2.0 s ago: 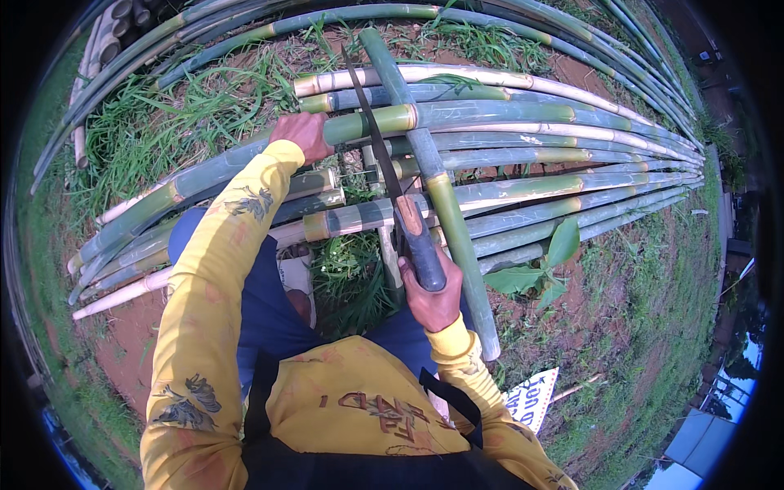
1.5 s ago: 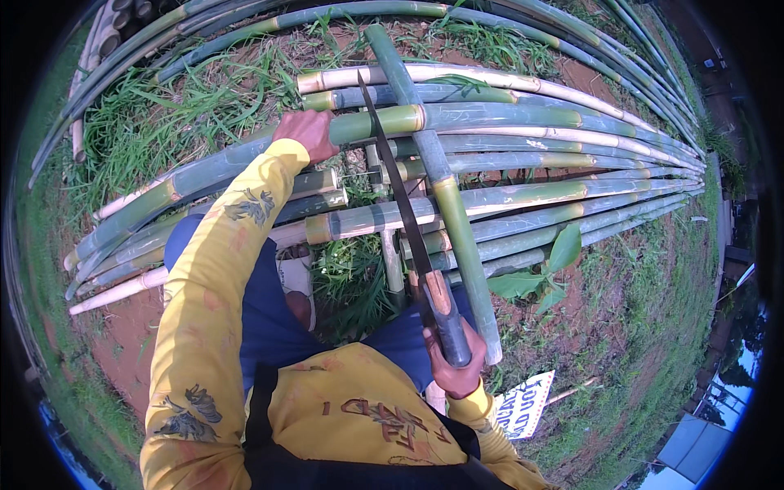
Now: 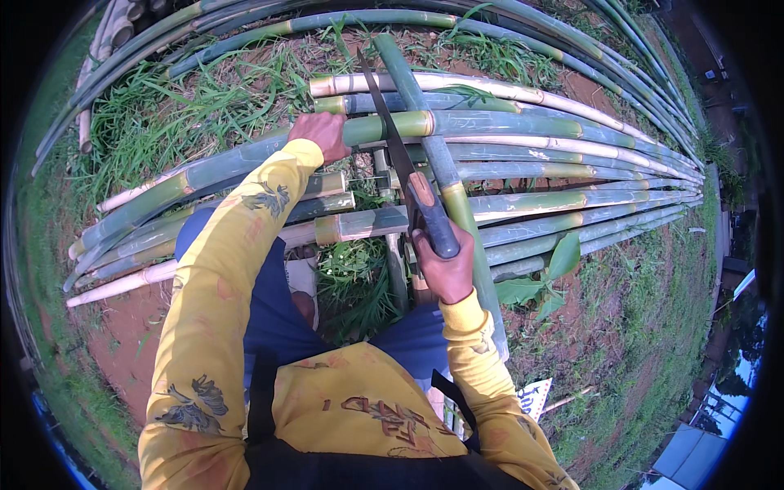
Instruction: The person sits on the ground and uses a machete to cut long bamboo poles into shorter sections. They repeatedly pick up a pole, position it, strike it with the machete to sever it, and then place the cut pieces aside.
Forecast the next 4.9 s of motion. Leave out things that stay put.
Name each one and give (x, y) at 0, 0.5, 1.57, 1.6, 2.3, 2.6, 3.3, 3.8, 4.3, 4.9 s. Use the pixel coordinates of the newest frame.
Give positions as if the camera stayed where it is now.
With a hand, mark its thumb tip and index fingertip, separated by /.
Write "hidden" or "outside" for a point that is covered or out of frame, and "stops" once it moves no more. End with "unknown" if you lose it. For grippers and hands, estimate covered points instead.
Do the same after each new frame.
hand saw with dark blade: (408, 171) (405, 165) (392, 155) (397, 168) (469, 179) (544, 203) (593, 356) (485, 375) (462, 372) hidden
long green bamboo pole: (502, 124) (501, 122) (504, 126) (504, 123) (518, 119) stops
cut green bamboo section: hidden hidden hidden hidden (176, 183) (170, 152) (237, 183) stops
left hand: (341, 148)/(335, 121) (343, 147)/(338, 123) (342, 153)/(335, 129) (339, 153)/(332, 130) (306, 121)/(301, 98) (279, 134)/(276, 108) (323, 106)/(329, 84) (312, 136)/(316, 117) (282, 179)/(291, 178) (277, 92)/(273, 84)
right hand: (416, 238)/(420, 232) (414, 233)/(418, 227) (403, 224)/(406, 220) (405, 243)/(407, 236) (468, 283)/(472, 272) (521, 297)/(523, 294) (546, 386)/(565, 378) (436, 380)/(463, 377) (466, 347)/(466, 352) (352, 183)/(359, 161)

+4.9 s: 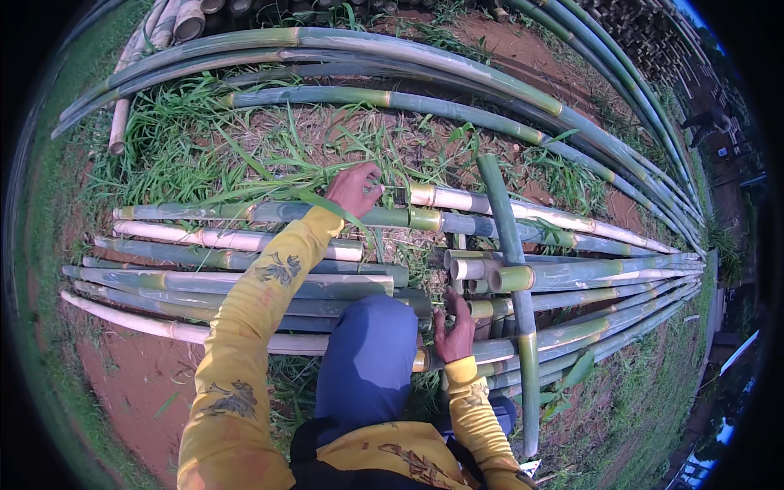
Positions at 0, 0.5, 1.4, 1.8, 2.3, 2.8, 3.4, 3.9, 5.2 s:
short green bamboo log: (521, 294) (521, 294) (521, 294) (521, 294) (521, 294) (521, 294) (502, 313) (503, 318) (495, 318)
long green bamboo pole: (490, 120) (490, 120) (521, 151) (504, 155) (519, 218) (547, 210) (520, 192) (530, 213) (519, 219)
left hand: (380, 189)/(376, 176) (403, 134)/(398, 123) (338, 117)/(348, 102) (338, 122)/(346, 101) (332, 217)/(342, 190) (342, 221)/(346, 184) (359, 217)/(363, 170) (359, 226)/(366, 201) (234, 239)/(230, 208)
right hand: (439, 309)/(449, 289) (409, 265)/(431, 251) (382, 280)/(412, 259) (383, 275)/(411, 255) (396, 267)/(421, 248) (496, 377)/(514, 364) (501, 413)/(521, 412) (493, 411)/(521, 398) (500, 407)/(523, 388)

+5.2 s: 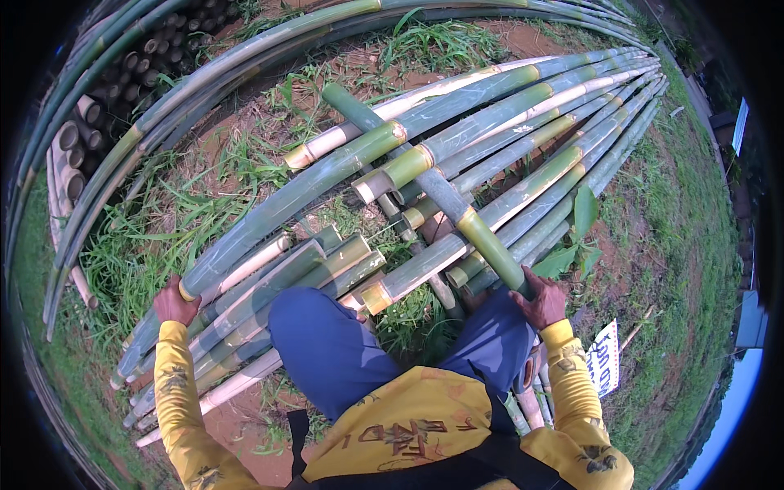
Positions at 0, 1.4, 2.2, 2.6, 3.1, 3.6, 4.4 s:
hand saw with dark blade: (534, 361) (534, 361) (534, 361) (534, 361) (549, 353) (657, 337) (449, 236)
short green bamboo log: (463, 214) (459, 194) (455, 216) (474, 242) (473, 217) stops
long green bamboo pole: (429, 114) (429, 106) (410, 97) (365, 89) (420, 97) (427, 103) (443, 111)
left hand: (197, 296)/(180, 276) (205, 274)/(187, 255) (183, 226)/(167, 214) (184, 220)/(182, 220) (212, 241)/(200, 217) (231, 255)/(211, 228) (248, 250)/(218, 234)
right hand: (512, 296)/(526, 264) (587, 361)/(582, 362) (571, 334)/(568, 316) (556, 354)/(556, 352) (508, 363)/(530, 354) (630, 366)/(636, 358) (470, 282)/(479, 280)

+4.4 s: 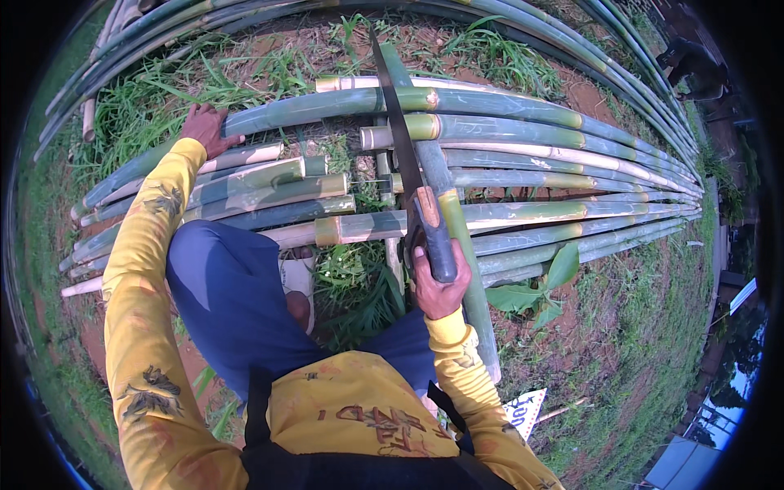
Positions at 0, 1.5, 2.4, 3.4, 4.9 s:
hand saw with dark blade: (410, 171) (398, 132) (399, 121) (397, 132) (409, 168)
left hand: (240, 140)/(223, 117) (263, 119)/(235, 100) (340, 120)/(331, 102) (337, 120)/(330, 101) (341, 128)/(333, 104)
right hand: (417, 249)/(427, 252) (400, 203)/(406, 196) (405, 196)/(410, 188) (401, 211)/(406, 199) (414, 249)/(419, 237)

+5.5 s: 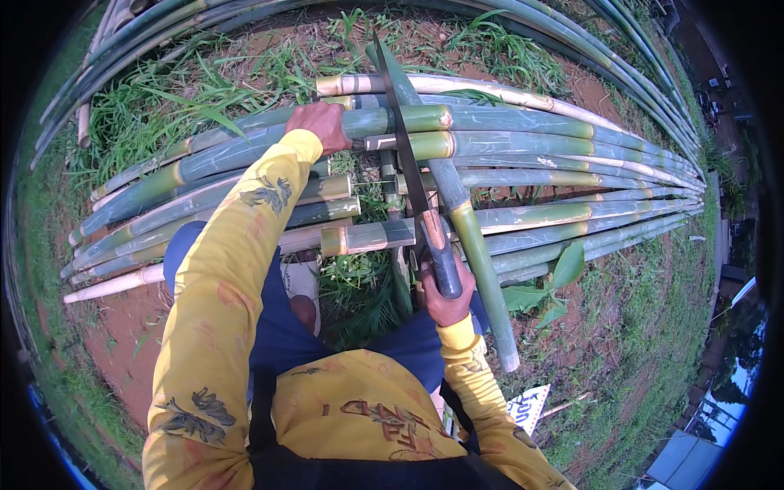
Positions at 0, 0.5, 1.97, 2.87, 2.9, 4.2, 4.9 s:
hand saw with dark blade: (415, 190) (412, 184) (417, 181) (406, 135) (409, 137) (409, 134) (402, 169)
short green bamboo log: (459, 208) (459, 207) (467, 192) stops
long green bamboo pole: (484, 119) (503, 121) (485, 115) (496, 129) (498, 121) (498, 117) (482, 112)
right hand: (420, 269)/(428, 261) (474, 284)/(497, 265) (420, 268)/(438, 272) (406, 212)/(414, 211) (406, 220)/(415, 218) (414, 203)/(420, 198) (414, 246)/(419, 233)

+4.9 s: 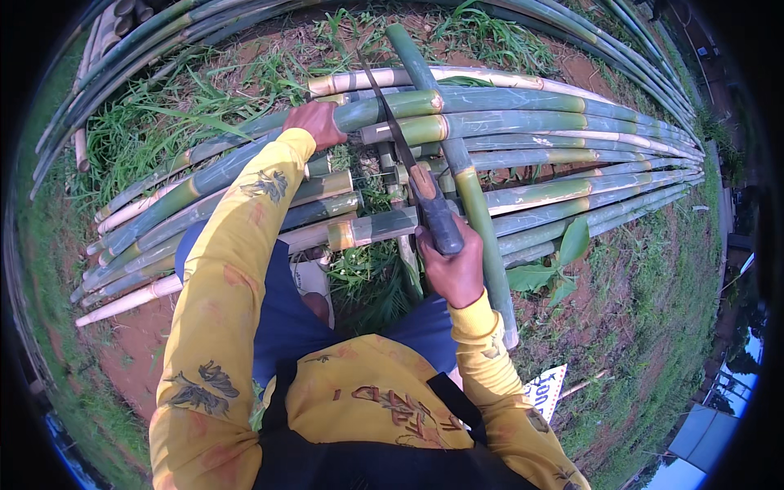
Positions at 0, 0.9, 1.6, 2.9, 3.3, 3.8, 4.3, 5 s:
hand saw with dark blade: (407, 159) (392, 139) (600, 299) (522, 351) stops
short green bamboo log: (464, 174) (464, 174) (464, 174) (464, 174) (469, 172) (528, 225) (565, 334) (543, 244)
long green bamboo pole: (527, 122) (527, 122) (527, 122) (527, 122) (537, 130) (557, 132) (530, 129) (536, 155)
long green bamboo pole: (480, 99) (526, 84) stops
cut green bamboo section: hidden (205, 190) (166, 182) (273, 177) hidden hidden hidden hidden
left hand: (342, 136)/(331, 111) (340, 156)/(333, 127) (281, 118)/(278, 85) (348, 140)/(344, 132) (409, 142)/(413, 99) (436, 152)/(447, 101) (408, 126)/(406, 92) (415, 175)/(422, 142)
right hand: (423, 234)/(428, 220) (415, 208)/(422, 200) (557, 341)/(554, 349) (545, 295)/(562, 285) (473, 270)/(498, 253) (554, 335)/(572, 315) (560, 440)/(578, 429) (516, 350)/(537, 343)

